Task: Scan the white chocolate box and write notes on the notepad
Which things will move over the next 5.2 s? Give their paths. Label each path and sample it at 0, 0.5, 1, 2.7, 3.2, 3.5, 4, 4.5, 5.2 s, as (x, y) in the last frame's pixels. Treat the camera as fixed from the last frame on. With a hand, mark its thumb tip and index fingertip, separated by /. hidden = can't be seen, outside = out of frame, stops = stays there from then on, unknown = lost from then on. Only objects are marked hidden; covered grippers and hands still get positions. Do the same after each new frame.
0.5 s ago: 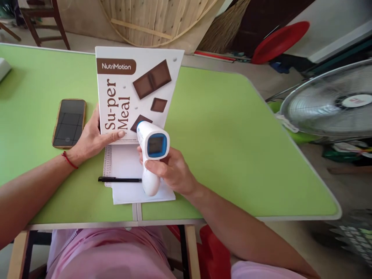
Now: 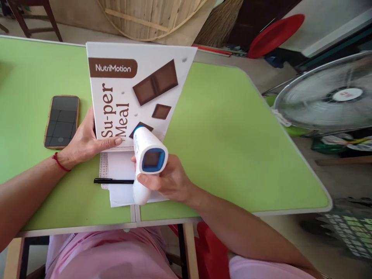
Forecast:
white NutriMotion chocolate box: (137, 93) (137, 94) (137, 93) (111, 72) (120, 78) (124, 81) (123, 84) stops
white and blue infrared thermometer: (148, 161) (151, 162) (149, 161) (174, 148) stops
black pen: (121, 181) (121, 181) (121, 181) (121, 181) (121, 181) (125, 206) (129, 205) (164, 172) (143, 157)
left hand: (124, 144)/(114, 112) (123, 146)/(117, 116) (123, 146)/(119, 116) (113, 124)/(84, 88) unknown
right hand: (135, 176)/(143, 173) (139, 174)/(149, 176) (136, 173)/(146, 174) (149, 160)/(137, 145) (130, 176)/(128, 157) (131, 208)/(139, 194) (145, 194)/(145, 203) (153, 172)/(156, 167) (121, 156)/(122, 154)

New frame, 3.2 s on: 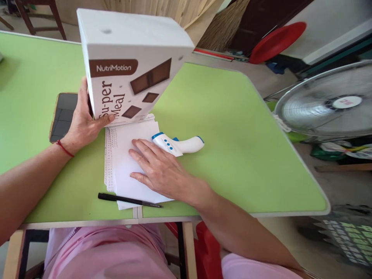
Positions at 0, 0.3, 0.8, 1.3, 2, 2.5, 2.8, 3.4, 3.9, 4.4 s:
black pen: (129, 201) (126, 200) (130, 198) (173, 162) (153, 151) (151, 154) stops
right hand: (131, 172)/(130, 154) (131, 204)/(140, 190) (145, 191)/(145, 199) (155, 166)/(158, 162) (123, 151)/(124, 149) (124, 152)/(127, 155) stops

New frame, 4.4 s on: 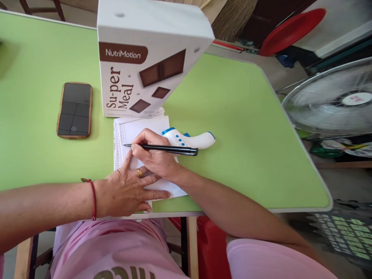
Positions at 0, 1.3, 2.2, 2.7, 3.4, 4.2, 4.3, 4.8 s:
black pen: (162, 148) (166, 147) (168, 147) (166, 147) (175, 155) (171, 166) (176, 168) (178, 168)
left hand: (154, 206)/(171, 194) (154, 207)/(171, 195) (154, 208)/(171, 195) (154, 207)/(172, 195) (153, 207)/(170, 195) (173, 164)/(174, 154) (143, 104)/(104, 55) (132, 104)/(110, 66)
right hand: (133, 144)/(137, 149) (136, 142)/(140, 148) (138, 142)/(142, 148) (136, 142)/(140, 147) (142, 138)/(140, 141) (165, 145)/(151, 148) (163, 148)/(149, 145) (151, 164)/(149, 150)

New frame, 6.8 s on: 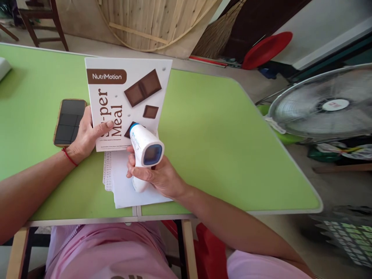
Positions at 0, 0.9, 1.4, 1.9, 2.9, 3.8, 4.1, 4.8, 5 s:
white NutriMotion chocolate box: (127, 103) (128, 104) (130, 105) (129, 104) (133, 106) (130, 93) (133, 94) stops
white and blue infrared thermometer: (144, 154) (144, 158) (143, 158) (143, 158) (181, 138) (167, 144) (171, 144) stops
black pen: (158, 169) (158, 169) (158, 169) (158, 169) (158, 169) (158, 169) (154, 164) (149, 164) (151, 150)
left hand: (111, 124)/(105, 110) (112, 128)/(105, 109) (113, 129)/(106, 109) (113, 129)/(106, 109) (117, 130)/(107, 111) (116, 126)/(106, 97) (113, 124)/(96, 99) (138, 206)/(153, 185) (138, 207)/(155, 196)
right hand: (130, 173)/(133, 162) (126, 175)/(130, 167) (123, 173)/(134, 171) (125, 174)/(130, 167) (162, 159)/(163, 147) (177, 146)/(163, 138) (155, 158)/(150, 159) (142, 169)/(142, 151) (141, 139)/(128, 144)

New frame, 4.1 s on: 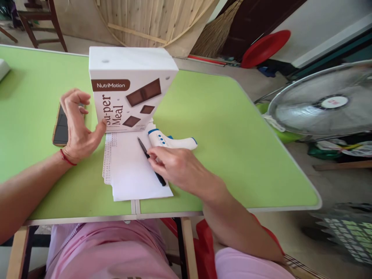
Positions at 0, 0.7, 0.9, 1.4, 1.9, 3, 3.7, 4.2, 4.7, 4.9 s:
black pen: (152, 161) (140, 159) (142, 146) (137, 146) (135, 148) (137, 149) (139, 149) (143, 148) stops
left hand: (110, 123)/(93, 98) (137, 204)/(152, 183) (137, 205)/(154, 194) (139, 214)/(156, 193) stops
right hand: (153, 156)/(148, 158) (140, 166)/(139, 148) (138, 137)/(126, 142) (123, 149)/(126, 151) (120, 150)/(124, 152) (121, 150)/(125, 152) (122, 149)/(127, 152) (124, 148)/(129, 151) stops

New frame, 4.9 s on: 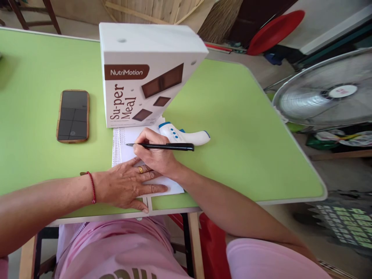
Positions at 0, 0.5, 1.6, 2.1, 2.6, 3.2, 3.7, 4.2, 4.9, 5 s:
white NutriMotion chocolate box: (146, 78) (146, 78) (146, 78) (146, 78) (143, 81) (139, 98) (139, 100) (141, 99) (143, 99) (144, 99)
white and blue infrared thermometer: (183, 136) (183, 136) (183, 136) (183, 136) (183, 136) (180, 128) (178, 123) (163, 156) (154, 158) (155, 158)
black pen: (161, 146) (160, 145) (171, 152) (154, 156) (166, 165) (166, 165) (166, 165) hidden hidden hidden
left hand: (151, 212)/(168, 188) (151, 211)/(168, 188) (150, 211)/(167, 190) (140, 150)/(128, 136) (128, 119)/(109, 84) (119, 112)/(121, 105) (113, 110)/(118, 98) (115, 113)/(117, 100) (116, 115)/(118, 100) (116, 116)/(118, 101)
right hand: (137, 145)/(142, 149) (136, 144)/(139, 148) (140, 141)/(138, 143) (158, 140)/(146, 143) (155, 145)/(152, 148) unknown

